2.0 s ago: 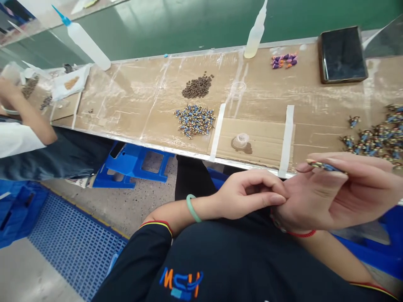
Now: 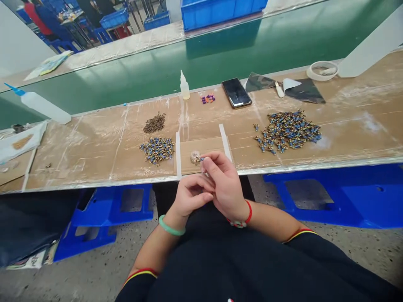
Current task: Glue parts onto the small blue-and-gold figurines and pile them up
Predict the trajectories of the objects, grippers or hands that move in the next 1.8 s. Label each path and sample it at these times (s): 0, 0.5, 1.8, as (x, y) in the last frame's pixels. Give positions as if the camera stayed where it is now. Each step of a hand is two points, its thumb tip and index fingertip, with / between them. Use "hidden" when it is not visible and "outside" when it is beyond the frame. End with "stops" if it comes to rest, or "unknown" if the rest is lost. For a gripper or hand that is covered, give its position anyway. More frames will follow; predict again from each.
small blue-and-gold figurine: (200, 159) (196, 155) (197, 149)
left hand: (215, 196)/(211, 196) (195, 182)/(196, 187) (188, 169)/(193, 178)
right hand: (203, 156)/(202, 160) (200, 152)/(196, 157) (200, 148)/(196, 150)

